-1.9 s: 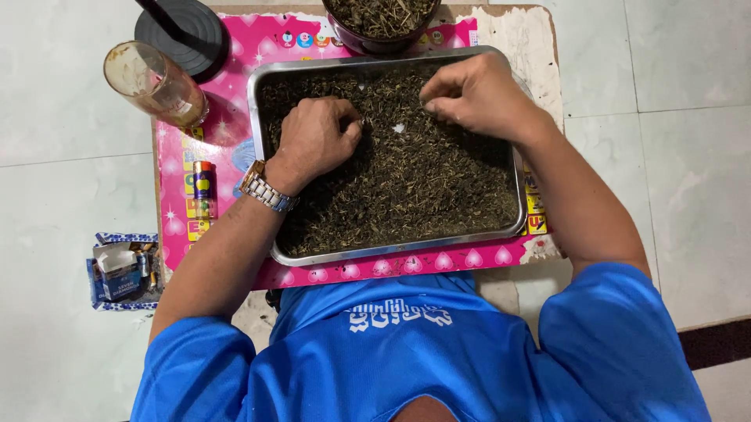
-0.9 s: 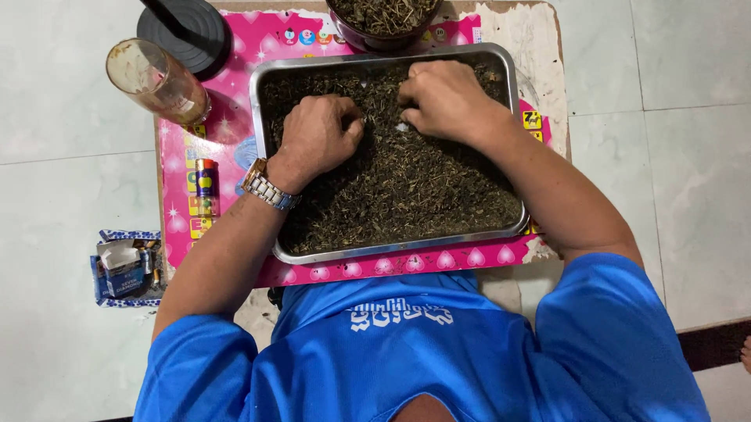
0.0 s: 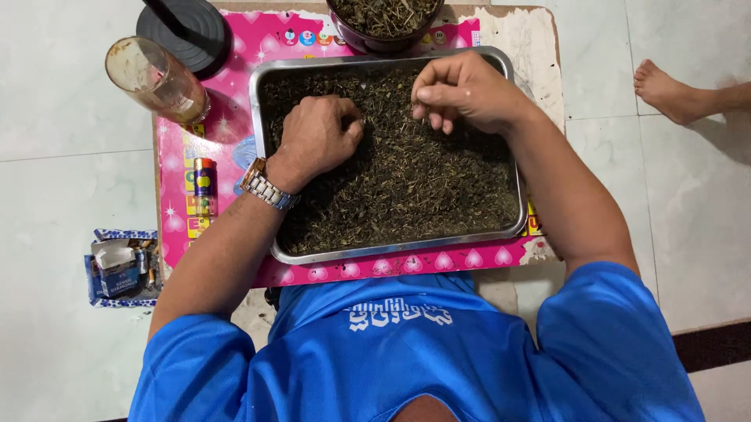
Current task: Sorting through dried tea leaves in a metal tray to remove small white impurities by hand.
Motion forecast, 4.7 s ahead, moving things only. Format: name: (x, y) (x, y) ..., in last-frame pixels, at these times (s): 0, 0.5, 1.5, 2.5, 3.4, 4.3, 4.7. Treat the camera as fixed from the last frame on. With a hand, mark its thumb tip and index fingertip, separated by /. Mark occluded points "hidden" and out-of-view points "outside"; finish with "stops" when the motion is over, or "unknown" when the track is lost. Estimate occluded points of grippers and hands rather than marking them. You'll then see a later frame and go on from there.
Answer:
right hand: (415, 97)/(416, 101) (416, 4)/(422, 15) (413, 130)/(415, 131) (389, 113)/(393, 104) (402, 59)/(393, 51) (397, 140)/(402, 131) (396, 115)/(403, 113)

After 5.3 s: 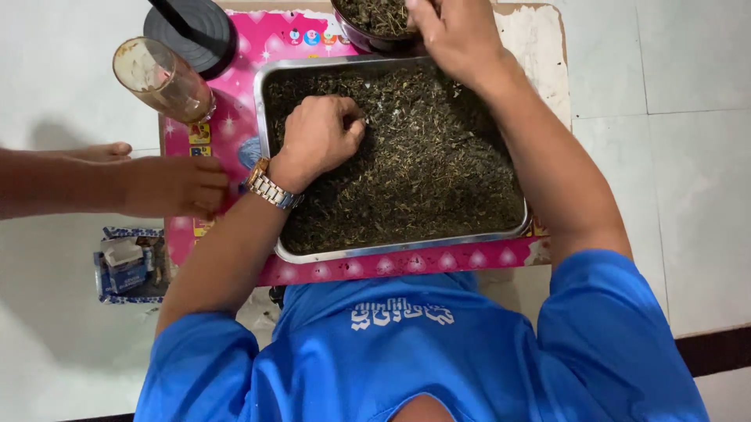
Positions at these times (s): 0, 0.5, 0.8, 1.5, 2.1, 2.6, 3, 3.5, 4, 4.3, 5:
left hand: (356, 125)/(356, 120) (356, 124)/(359, 118) (355, 124)/(358, 123) (361, 125)/(352, 124) (395, 154)/(398, 108) (336, 143)/(346, 135) (341, 101)/(339, 95) (370, 123)/(373, 99) (359, 125)/(357, 119) (357, 109)/(355, 109) (355, 90)/(354, 90)
right hand: (409, 6)/(415, 26) (392, 126)/(394, 120) (395, 128)/(395, 127) (401, 37)/outside (411, 151)/(403, 91) (420, 124)/(413, 110) (396, 81)/(397, 80) (398, 90)/(396, 90) (403, 48)/(397, 45) (396, 47)/(387, 30) (393, 122)/(395, 117)

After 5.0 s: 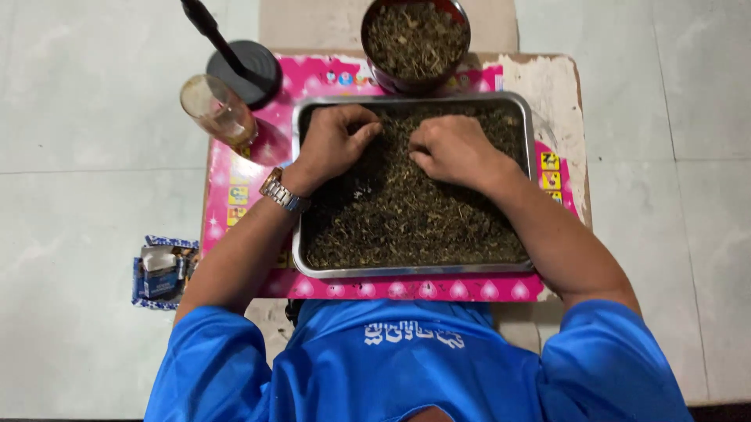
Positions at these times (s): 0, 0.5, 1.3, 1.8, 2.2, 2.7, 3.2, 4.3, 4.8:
left hand: (379, 126)/(379, 126) (390, 38)/(391, 21) (369, 142)/(372, 141) (369, 147)/(376, 140) (371, 143)/(377, 134) (374, 141)/(379, 131) (371, 142)/(376, 133) (370, 145)/(376, 137) (378, 155)/(385, 144)
right hand: (413, 155)/(415, 150) (424, 143)/(426, 144) (433, 44)/(429, 48) (412, 135)/(409, 129) (409, 146)/(411, 140) (414, 130)/(418, 126) (410, 80)/(403, 66) (423, 118)/(418, 116) (414, 134)/(405, 126)

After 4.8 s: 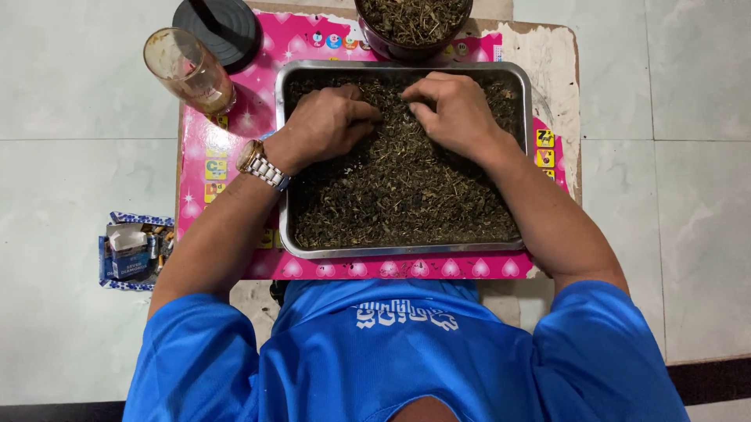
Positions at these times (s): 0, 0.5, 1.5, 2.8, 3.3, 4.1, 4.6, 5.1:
left hand: (371, 128)/(378, 116) (380, 125)/(375, 116) (382, 105)/(391, 99) (387, 114)/(381, 110) (399, 70)/(400, 65) (362, 114)/(370, 111) (361, 120)/(362, 115) (363, 116)/(361, 108)
right hand: (410, 105)/(401, 97) (402, 102)/(404, 101) (423, 98)/(427, 96) (412, 124)/(418, 122) (416, 111)/(419, 111) (442, 4)/outside (430, 108)/(436, 97) (427, 125)/(434, 119)

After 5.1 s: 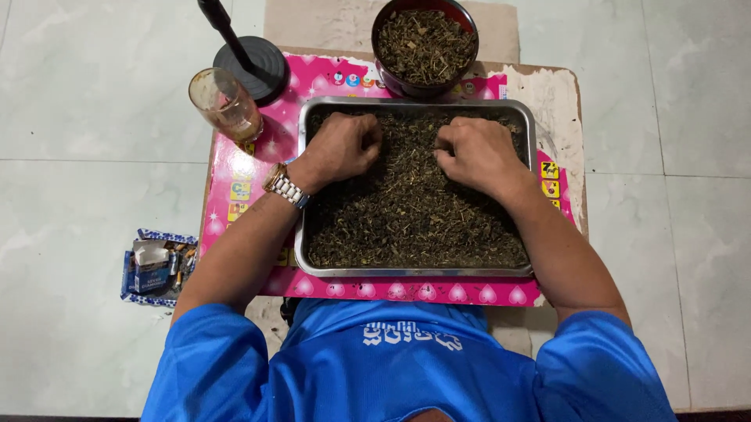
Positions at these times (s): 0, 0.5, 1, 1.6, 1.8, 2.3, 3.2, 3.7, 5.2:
left hand: (378, 146)/(377, 139) (379, 149)/(378, 142) (373, 148)/(376, 146) (367, 146)/(376, 145) (372, 151)/(375, 142) (373, 149)/(377, 142) (375, 143)/(381, 141) (398, 156)/(398, 152) (397, 154)/(400, 153)
right hand: (437, 155)/(444, 150) (438, 154)/(438, 151) (433, 54)/(434, 25) (395, 140)/(387, 131) (397, 148)/(397, 137) (421, 153)/(426, 152) (427, 147)/(432, 143) (433, 148)/(435, 147) (463, 147)/(460, 141)

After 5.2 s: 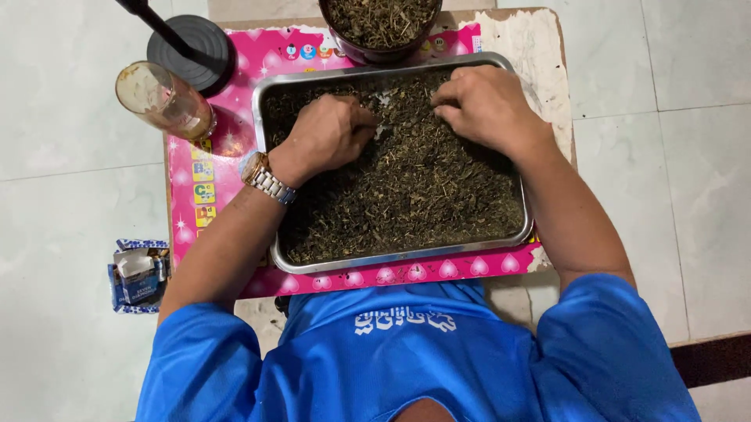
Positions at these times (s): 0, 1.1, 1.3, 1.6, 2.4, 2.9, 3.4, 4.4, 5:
left hand: (366, 132)/(370, 131) (356, 135)/(361, 121) (355, 139)/(358, 129) (348, 136)/(350, 134) (355, 127)/(354, 123) (357, 112)/(352, 116) (361, 41)/(369, 38) (345, 195)/(355, 171) (353, 170)/(352, 154)
right hand: (437, 115)/(433, 108) (423, 107)/(420, 100) (427, 100)/(414, 92) (421, 97)/(423, 92) (405, 115)/(411, 117) (389, 48)/(386, 39) (404, 105)/(401, 87) (442, 170)/(429, 139) (428, 128)/(420, 118)

